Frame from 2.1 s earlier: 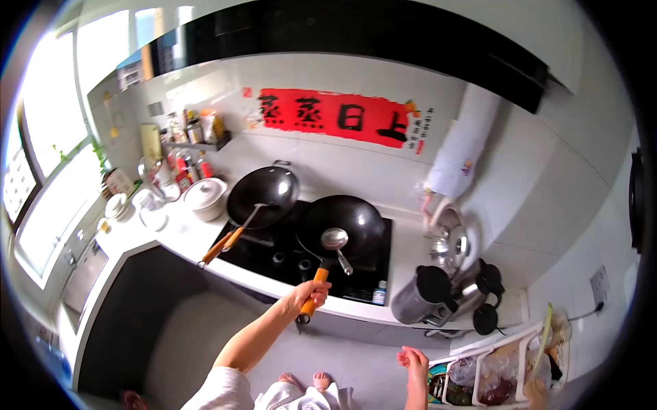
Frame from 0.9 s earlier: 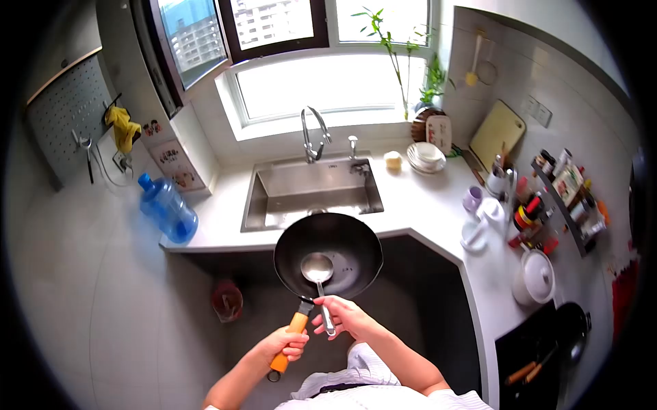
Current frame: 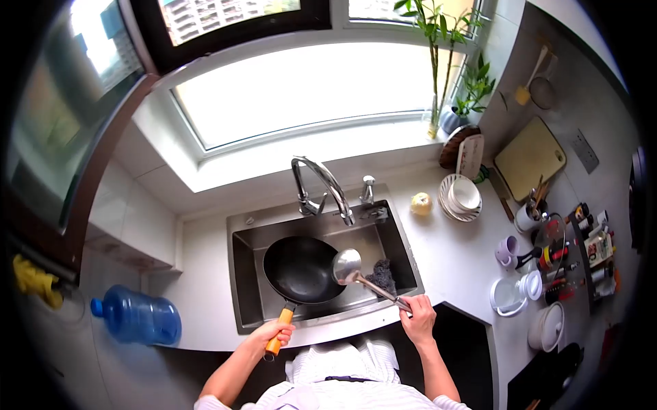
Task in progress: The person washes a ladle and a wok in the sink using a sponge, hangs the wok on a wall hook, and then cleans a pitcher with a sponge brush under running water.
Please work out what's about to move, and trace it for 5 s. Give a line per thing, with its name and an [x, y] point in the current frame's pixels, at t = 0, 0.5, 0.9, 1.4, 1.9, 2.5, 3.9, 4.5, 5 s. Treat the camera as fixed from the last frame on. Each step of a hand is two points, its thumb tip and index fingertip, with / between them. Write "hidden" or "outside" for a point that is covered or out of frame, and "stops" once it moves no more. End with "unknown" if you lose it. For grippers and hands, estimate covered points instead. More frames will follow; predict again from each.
black wok with orange handle: [304, 271] [323, 262] [320, 267] [328, 260] stops
steel ladle: [362, 279] [379, 270] [373, 274] [325, 278] [307, 285] [316, 277] [315, 273] [305, 287] [306, 282]
grey sponge cloth: [377, 214] [377, 214] [377, 214] [377, 214] [377, 214] [377, 214] [380, 206] [308, 255] [310, 250]
chrome gooseneck faucet: [319, 188] [319, 188] [319, 188] [319, 188] [296, 193] [294, 205] [299, 192] stops
left hand: [294, 327]/[288, 326] [291, 308]/[287, 307] [279, 311]/[274, 301] [334, 271]/[337, 267] [317, 278]/[322, 272] [317, 265]/[323, 266] [321, 262]/[326, 266] [310, 279]/[307, 288] [303, 279]/[299, 286]
right hand: [405, 307]/[406, 299] [396, 292]/[400, 288] [386, 285]/[382, 291] [358, 241]/[356, 231] [316, 241]/[308, 220] [324, 205]/[324, 204] [379, 214]/[379, 210] [311, 261]/[307, 243] [311, 239]/[309, 233]

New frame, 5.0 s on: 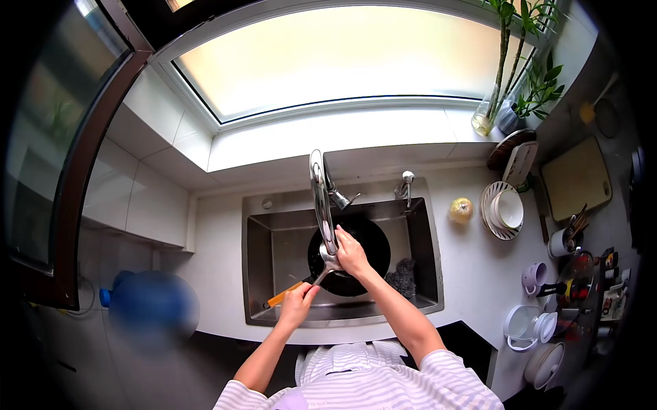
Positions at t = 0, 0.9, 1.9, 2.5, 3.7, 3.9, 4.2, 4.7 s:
steel ladle: [323, 273] [332, 276] [324, 288] [327, 289] [337, 290] [333, 286] [331, 285] [334, 265]
grey sponge cloth: [330, 253] [349, 242] [332, 262] [338, 253] [338, 256] [345, 251] [343, 248] [330, 272]
left hand: [318, 288]/[312, 293] [316, 291]/[306, 293] [324, 288]/[327, 287] [327, 293]/[329, 291] [334, 293]/[338, 288] [331, 291]/[335, 287] [330, 291]/[334, 285] [321, 276]/[331, 279]
right hand: [332, 241]/[331, 234] [346, 226]/[347, 242] [338, 266]/[336, 259] [336, 262]/[332, 255] [344, 262]/[338, 254] [348, 262]/[348, 253] [346, 256]/[341, 246] [336, 273]/[330, 265]

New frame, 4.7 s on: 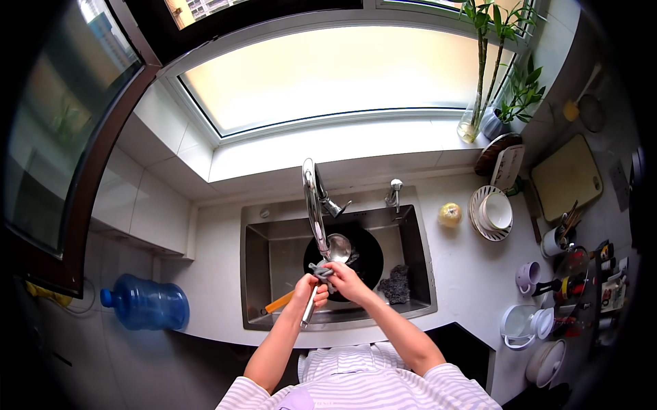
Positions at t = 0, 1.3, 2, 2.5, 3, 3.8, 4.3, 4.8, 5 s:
black wok with orange handle: [344, 261] [344, 261] [344, 261] [344, 261] [344, 261] [343, 262] [343, 263] [337, 277] [335, 276]
steel ladle: [327, 266] [323, 270] [332, 277] [361, 289] [494, 243] stops
grey sponge cloth: [323, 273] [398, 210] [402, 214] [402, 214] [402, 214] [402, 214] [399, 212] [345, 269] [355, 276]
left hand: [315, 279]/[325, 281] [317, 289]/[320, 292] [331, 271]/[332, 281] [365, 280]/[370, 276] [376, 292]/[381, 293] [301, 307]/[291, 292] [294, 306]/[289, 291] [284, 311]/[281, 304] [292, 308]/[282, 304]
right hand: [329, 275]/[324, 267] [395, 217]/[393, 212] [356, 209]/[357, 211] [354, 268]/[364, 274] [493, 248]/[493, 246] [424, 239]/[424, 227] [404, 221]/[405, 216] [349, 271]/[348, 267] [358, 279]/[357, 277]

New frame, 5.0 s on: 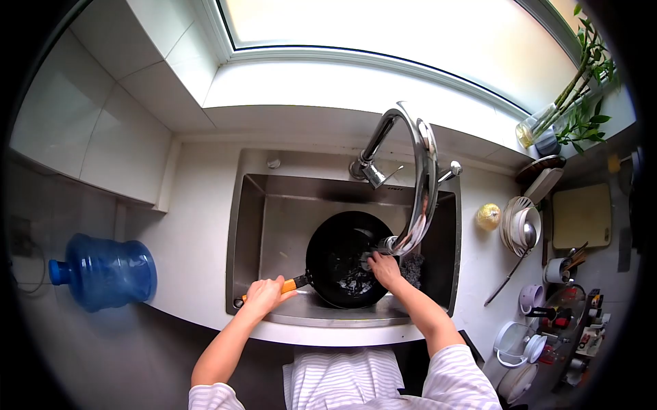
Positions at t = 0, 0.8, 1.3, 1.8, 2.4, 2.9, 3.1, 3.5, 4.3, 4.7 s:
black wok with orange handle: [351, 259] [364, 261] [373, 260] [376, 260] [379, 261] [378, 262] [376, 263] [377, 264] [381, 263] [344, 258]
grey sponge cloth: [369, 260] [334, 275] [335, 275] [350, 291] [343, 276] [340, 268] [364, 236] [329, 269] [371, 268] [389, 187]
chrome gooseneck faucet: [413, 172] [413, 172] [413, 172] [413, 172] [413, 172] [413, 172] [413, 172] [413, 172] [413, 172] [385, 166]
left hand: [292, 294]/[278, 287] [309, 297]/[290, 290] [319, 296]/[300, 290] [322, 299]/[302, 293] [327, 302]/[308, 296] [328, 305]/[307, 301] [325, 304]/[305, 300] [328, 304]/[307, 299] [348, 331]/[344, 327] [316, 342]/[309, 339]
right hand: [372, 265]/[371, 261] [339, 282]/[336, 275] [341, 285]/[337, 274] [352, 292]/[352, 284] [346, 283]/[344, 273] [341, 280]/[341, 266] [369, 244]/[366, 238] [331, 273]/[329, 262] [378, 266]/[372, 262] [399, 165]/[391, 182]

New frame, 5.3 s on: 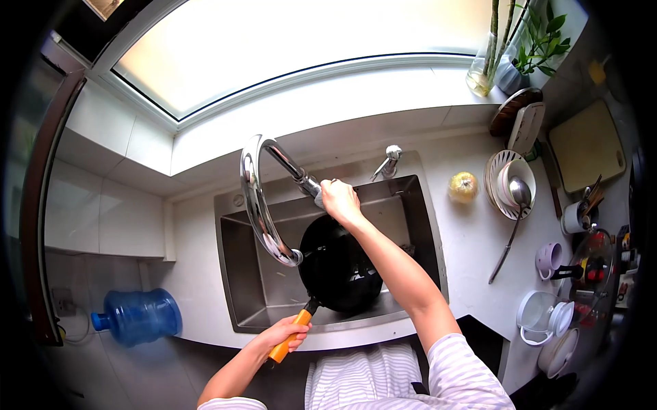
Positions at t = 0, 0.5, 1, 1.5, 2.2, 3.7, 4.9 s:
grey sponge cloth: [321, 200] [325, 200] [324, 256] [354, 248] [315, 278] [310, 284] [352, 256]
left hand: [307, 328]/[310, 327] [303, 323]/[307, 320] [287, 302]/[284, 292] [289, 309]/[283, 299] [285, 308]/[280, 300] stops
right hand: [327, 184]/[330, 192] [321, 186]/[334, 194] [320, 243]/[322, 244] [359, 259]/[352, 251] [321, 281]/[312, 272] [310, 287]/[308, 279] [352, 265]/[349, 254]

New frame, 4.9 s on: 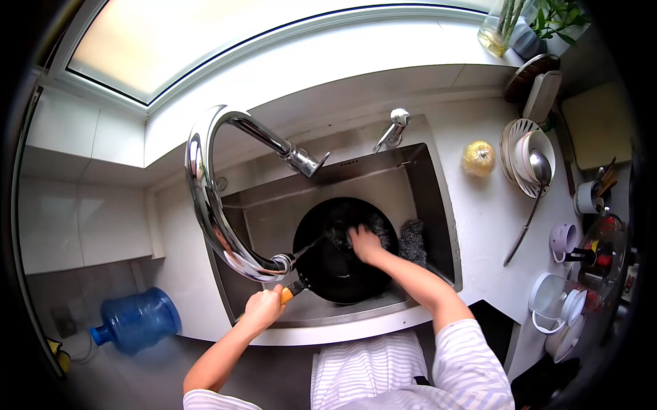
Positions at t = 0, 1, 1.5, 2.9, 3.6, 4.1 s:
grey sponge cloth: [354, 236] [351, 212] [342, 206] [307, 253] [336, 226] [312, 219]
left hand: [283, 306]/[276, 296] [286, 307]/[280, 297] [288, 307]/[282, 297] [287, 303]/[280, 294] [298, 317]/[301, 315] [300, 323]/[299, 322]
right hand: [354, 245]/[350, 233] [356, 221]/[353, 212] [349, 214]/[343, 207] [305, 261]/[305, 247] [339, 241]/[336, 230] [315, 229]/[309, 219]

